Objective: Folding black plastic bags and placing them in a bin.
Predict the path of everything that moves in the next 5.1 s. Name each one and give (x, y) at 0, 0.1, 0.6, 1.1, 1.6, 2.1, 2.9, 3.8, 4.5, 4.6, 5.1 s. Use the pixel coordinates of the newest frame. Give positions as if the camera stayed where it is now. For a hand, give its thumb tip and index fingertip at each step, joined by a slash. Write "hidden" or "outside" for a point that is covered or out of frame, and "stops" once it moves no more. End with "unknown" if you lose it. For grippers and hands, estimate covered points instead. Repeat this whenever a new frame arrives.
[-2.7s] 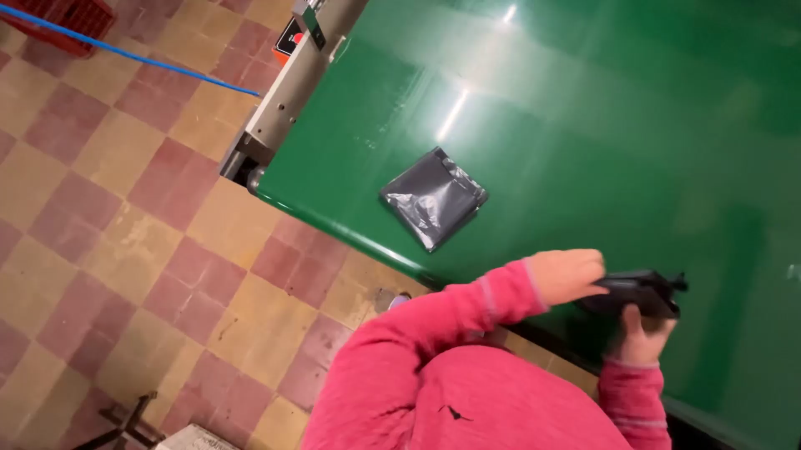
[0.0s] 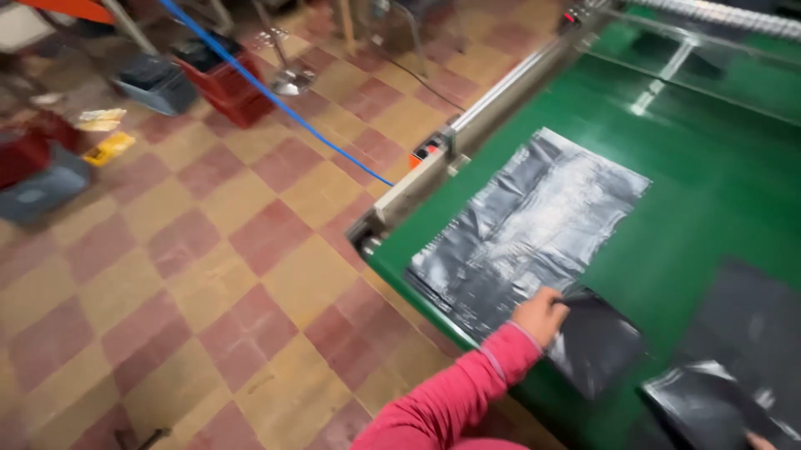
folded black plastic bag: (596, 342) (567, 337) (554, 334) hidden hidden hidden hidden hidden hidden hidden hidden
folded black plastic bag: (703, 408) (688, 404) (678, 411) (569, 345) (555, 365) (669, 395) (686, 290) stops
glossy black plastic bag: (528, 235) (528, 235) (528, 235) (528, 235) (528, 235) (551, 268) (554, 265) (522, 267) (532, 230) (536, 223) (552, 232)
left hand: (560, 312)/(555, 307) (545, 301)/(535, 295) (535, 301)/(525, 294) (548, 307)/(530, 306) (551, 338)/(539, 316) (488, 356)/(485, 305) (470, 342)/(475, 338) (506, 190)/(501, 181) (467, 169)/(483, 188) (475, 177)/(474, 178) (461, 158)/(449, 132)
right hand: (734, 425)/(735, 416) (725, 409)/(728, 403) (707, 423)/(717, 404) (593, 348)/(611, 331) (567, 339)/(600, 303) (670, 393)/(703, 377) (529, 388)/(542, 357) (581, 235)/(589, 226) (572, 254)/(573, 241) (565, 262)/(567, 249) (573, 276)/(574, 264)

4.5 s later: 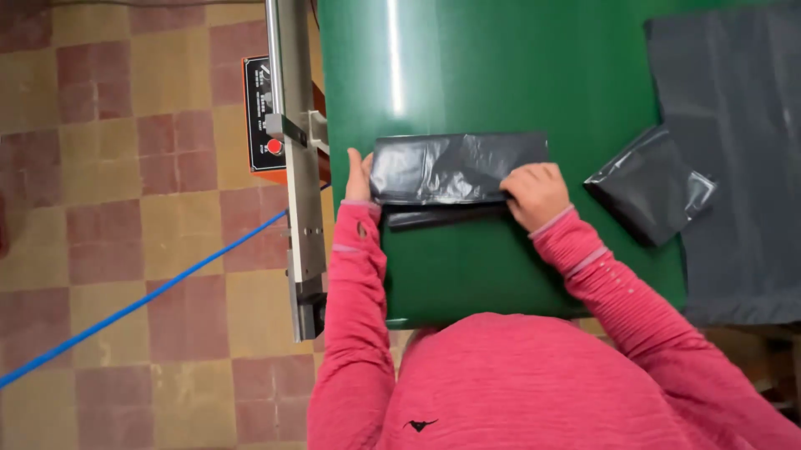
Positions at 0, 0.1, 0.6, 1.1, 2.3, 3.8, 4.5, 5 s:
glossy black plastic bag: (459, 175) (458, 168) (471, 179) (476, 173) (495, 184) (486, 220) (502, 247) (505, 188)
left hand: (350, 148)/(384, 145) (362, 158)/(365, 146) (336, 137)/(300, 118) (336, 140)/(299, 129) (425, 223)/(428, 217) (438, 215)/(429, 209) (443, 269)/(452, 256) (465, 179)/(443, 180)
right hand: (512, 190)/(506, 181) (510, 200)/(504, 189) (527, 207)/(522, 196) (540, 201)/(532, 191) (485, 236)/(479, 202) (493, 238)/(499, 219) (516, 265)/(504, 253) (523, 198)/(525, 191)

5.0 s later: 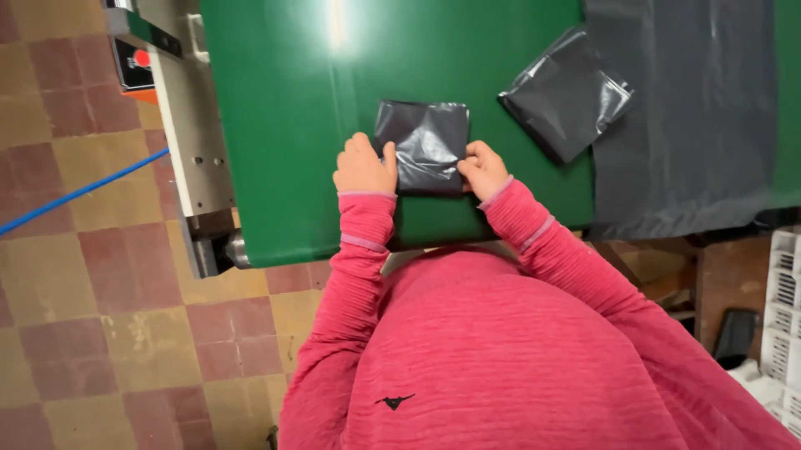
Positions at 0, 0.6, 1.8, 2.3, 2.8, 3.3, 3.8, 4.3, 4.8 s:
glossy black plastic bag: (423, 148) (574, 99) (494, 136) (514, 95) stops
dull black plastic bag: (686, 112) (686, 112) (686, 112) (741, 114) (689, 93) (608, 81) (631, 85) (671, 75) (679, 106)
left hand: (390, 145)/(368, 148) (541, 81)/(528, 67) (480, 129)/(446, 98) (685, 233)/(718, 221) (660, 60)/(648, 47) (549, 19)/(530, 15) (542, 32)/(581, 38) (636, 110)/(626, 64) (702, 109)/(671, 127)
right hand: (458, 163)/(460, 156) (575, 125)/(617, 91) (653, 259)/(644, 250) (775, 269)/(792, 242) outside outside (763, 29)/(771, 18) (763, 109)/(765, 92) (672, 170)/(661, 156)

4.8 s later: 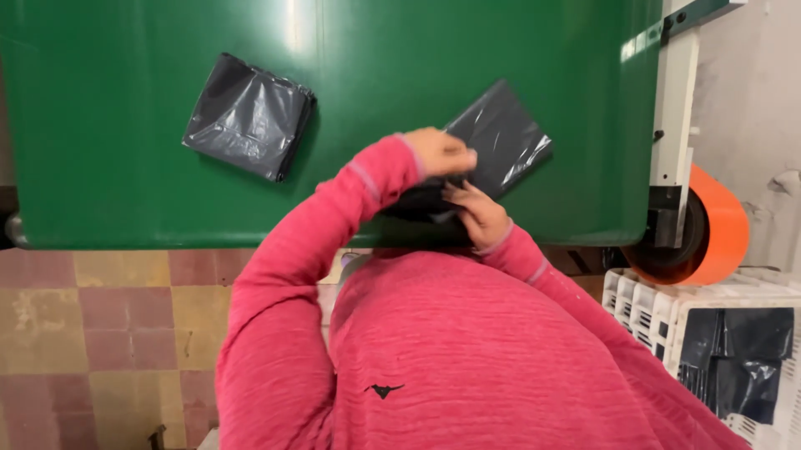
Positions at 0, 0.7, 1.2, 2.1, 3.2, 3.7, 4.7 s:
dull black plastic bag: (482, 153) (553, 156) (404, 191) (317, 159) (284, 188) (391, 284) (715, 391)
left hand: (467, 157)/(456, 171) (517, 157)/(518, 140) (335, 220)/(326, 195) (210, 176)/(202, 175) (240, 180)/(223, 164) (397, 339)/(404, 326) (761, 441)/outside
right hand: (462, 211)/(449, 197) (517, 156)/(521, 149) (408, 225)/(419, 197) (310, 185)/(333, 160) (234, 213)/(232, 182) (420, 338)/(438, 297) (740, 425)/(734, 431)

